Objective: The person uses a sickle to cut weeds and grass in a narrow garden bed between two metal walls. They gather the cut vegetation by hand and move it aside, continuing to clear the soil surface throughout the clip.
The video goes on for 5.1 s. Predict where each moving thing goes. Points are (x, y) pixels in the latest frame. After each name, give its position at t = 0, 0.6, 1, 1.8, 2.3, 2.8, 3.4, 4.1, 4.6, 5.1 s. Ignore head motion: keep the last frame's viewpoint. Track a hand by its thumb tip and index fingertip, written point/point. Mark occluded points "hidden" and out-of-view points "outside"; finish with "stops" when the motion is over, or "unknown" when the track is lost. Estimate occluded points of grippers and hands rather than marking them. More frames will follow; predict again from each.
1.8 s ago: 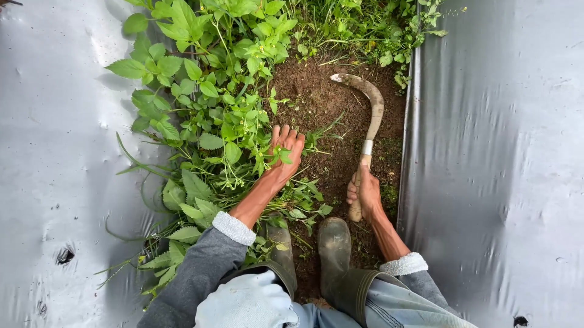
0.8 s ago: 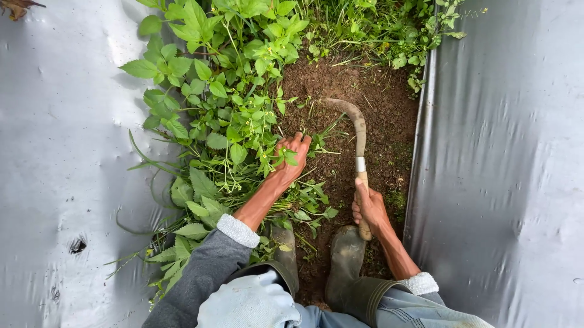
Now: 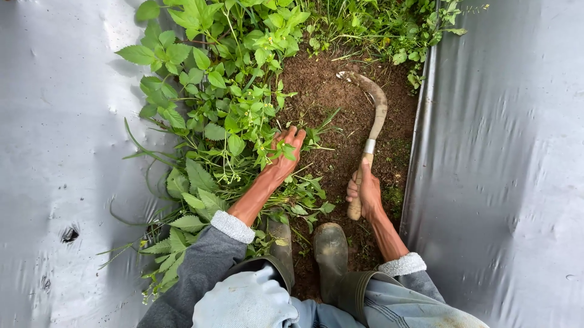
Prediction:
curved sickle with wooden handle: (372, 138) (341, 164) (356, 148) (325, 150) (357, 136) (337, 149) (321, 153) (339, 146) (328, 161) (351, 145)
bunch of leafy green weeds: (226, 191) (226, 190) (229, 191) (228, 198) stops
left hand: (303, 154)/(305, 140) (306, 148)/(308, 134) (281, 143)/(281, 138) (256, 143)/(250, 126) (248, 167)/(251, 155) (246, 167)/(248, 154) (245, 165)/(248, 152) (241, 166)/(246, 152) (245, 169)/(252, 154) (246, 170)/(254, 154)
right hand: (365, 161)/(356, 180) (345, 189)/(347, 208) (343, 174)/(340, 186) (320, 175)/(320, 188) (350, 154)/(339, 173) (335, 166)/(331, 187) (321, 171)/(321, 191) (335, 164)/(329, 183) (328, 180)/(329, 201) (345, 162)/(338, 183)

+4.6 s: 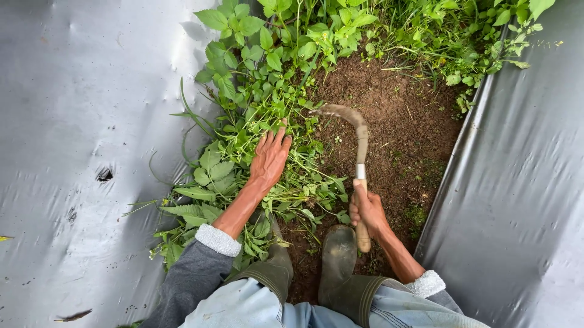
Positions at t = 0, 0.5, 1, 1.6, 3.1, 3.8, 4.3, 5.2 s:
curved sickle with wooden handle: (360, 164) (388, 152) (342, 166) (353, 158) (339, 161) (344, 150) (339, 152) (355, 160)
bunch of leafy green weeds: (254, 180) (253, 181) (254, 180) (253, 179) (250, 181) (251, 178) (251, 180) (244, 190)
left hand: (278, 153)/(287, 141) (279, 154)/(290, 141) (277, 152)/(289, 140) (274, 152)/(281, 140) (274, 152)/(280, 141) (271, 149)/(279, 137) (270, 152)/(281, 139) (275, 185)/(286, 168)
right hand: (356, 182)/(352, 203) (378, 168)/(366, 187) (340, 185)/(345, 204) (348, 175)/(346, 195) (339, 177)/(343, 198) (343, 167)/(343, 188) (338, 168)/(340, 190) (354, 177)/(352, 199)

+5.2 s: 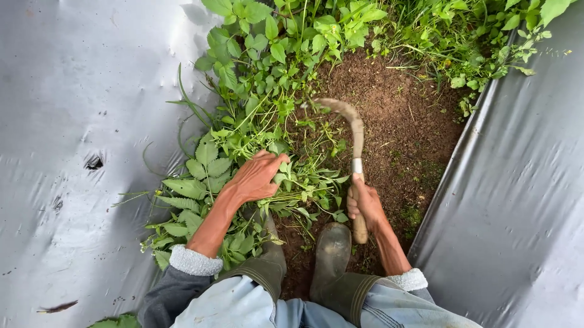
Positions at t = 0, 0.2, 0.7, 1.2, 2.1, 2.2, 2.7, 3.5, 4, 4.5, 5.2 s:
curved sickle with wooden handle: (357, 159) (338, 166) (390, 137) (367, 132) (366, 130) (341, 147) (363, 130) (320, 140) (330, 136) (318, 131) (328, 130)
bunch of leafy green weeds: (243, 185) (245, 184) (247, 181) (248, 184) (244, 187) (245, 187) (243, 189) (238, 188) (236, 189) stops
left hand: (275, 181)/(287, 164) (293, 182)/(303, 153) (295, 167)/(294, 147) (290, 170)/(290, 153) (276, 166)/(276, 155) (276, 166)/(276, 155) (275, 168)/(275, 157) (274, 173)/(276, 156) (274, 132)/(277, 111) (250, 156)/(254, 150) (249, 155)/(256, 147)
right hand: (355, 176)/(351, 197) (339, 183)/(343, 203) (389, 159)/(368, 166) (347, 166)/(352, 172) (339, 166)/(345, 168) (337, 186)/(340, 187) (337, 166)/(341, 166) (318, 178)/(320, 178) (314, 167)/(317, 173) (320, 154)/(313, 171) (328, 151)/(317, 169)

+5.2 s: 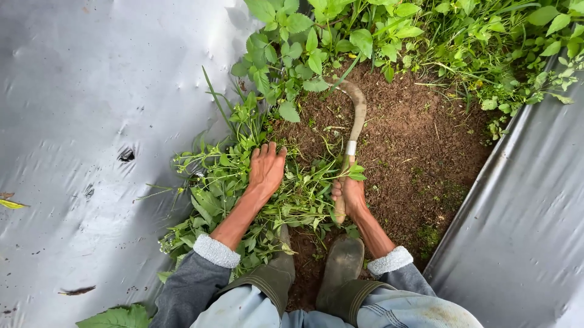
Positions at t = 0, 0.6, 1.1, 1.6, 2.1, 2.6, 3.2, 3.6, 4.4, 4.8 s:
curved sickle with wooden handle: (353, 140) (354, 140) (343, 164) (368, 144) (358, 135) (341, 136) (371, 135) (341, 135) (344, 140) (345, 139)
bunch of leafy green weeds: (254, 190) (253, 189) (256, 188) (259, 181) (255, 177) stops
left hand: (272, 158)/(280, 150) (275, 159)/(283, 151) (288, 137)/(301, 123) (294, 89)/(298, 71) (282, 121)/(280, 124) (284, 122)/(282, 123) (283, 125)/(283, 125) (283, 123)/(283, 125) (282, 122)/(281, 128) (282, 125)/(281, 133)
right hand: (352, 161)/(339, 179) (350, 161)/(338, 179) (347, 180)/(341, 205) (365, 167)/(353, 184) (350, 156)/(342, 171) (343, 157)/(335, 170) (358, 157)/(341, 167) (341, 154)/(330, 171) (341, 160)/(332, 179) (340, 159)/(332, 178)

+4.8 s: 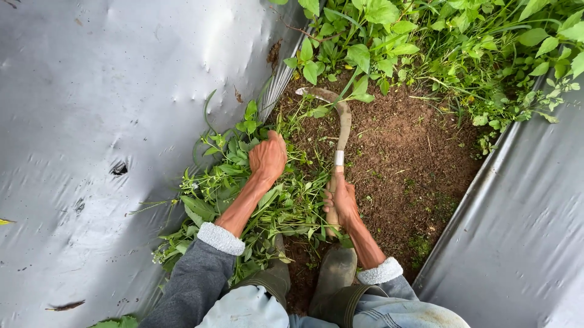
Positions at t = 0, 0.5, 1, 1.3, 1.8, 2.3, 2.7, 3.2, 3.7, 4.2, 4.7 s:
curved sickle with wooden handle: (340, 150) (330, 160) (348, 172) (338, 183) (358, 177) (379, 151) (367, 148) (340, 183) (376, 183) (353, 186) (314, 201)
bunch of leafy green weeds: (248, 191) (243, 197) (248, 206) (256, 208) (252, 207) (248, 209) (246, 204) (247, 210) (258, 209) (260, 210) (220, 237)
left hand: (278, 136)/(277, 143) (285, 161)/(282, 163) (269, 175)/(274, 169) (309, 181)/(292, 159) (284, 202)/(306, 177) (279, 198)/(300, 168) (278, 194)/(294, 161) (281, 198)/(295, 171) (286, 199)/(308, 176) (281, 202)/(302, 174) (257, 207)/(273, 190)
right hand: (336, 170)/(326, 189) (332, 178)/(325, 199) (350, 188)/(342, 208) (345, 196)/(341, 218) (356, 193)/(347, 213) (367, 169)/(355, 185) (360, 169)/(348, 187) (348, 198)/(346, 220) (378, 199)/(367, 217) (358, 204)/(355, 224) (323, 215)/(333, 236)

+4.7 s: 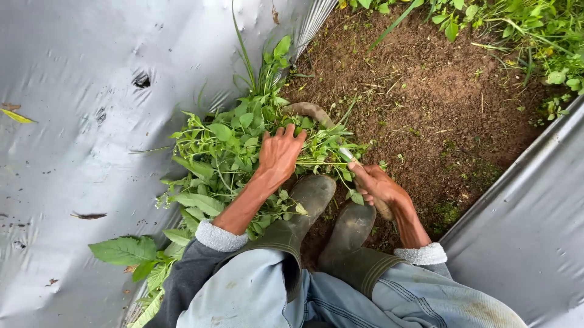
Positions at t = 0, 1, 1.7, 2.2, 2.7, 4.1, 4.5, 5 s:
curved sickle with wooden handle: (343, 150) (422, 126) (542, 171) (534, 178) (542, 173) (538, 158) (572, 170) (556, 149)
bunch of leafy green weeds: (248, 159) (261, 155) (317, 97) stops
small tuft of weeds: (561, 93) (561, 93) (561, 93) (551, 106) (571, 95) (537, 86) (533, 66) (540, 54)
left hand: (282, 148)/(301, 132) (292, 174)/(299, 124) (513, 142)/(519, 129) (546, 111)/(554, 106) (560, 100)/(567, 101) (526, 96)/(529, 97) (563, 84)/outside (531, 69)/(518, 75)
right hand: (351, 166)/(358, 189) (413, 146)/(401, 164) (501, 172)/(489, 182) (497, 177)/(490, 188) (505, 172)/(497, 181) (516, 164)/(490, 174) (543, 175)/(517, 180) (528, 158)/(506, 167)

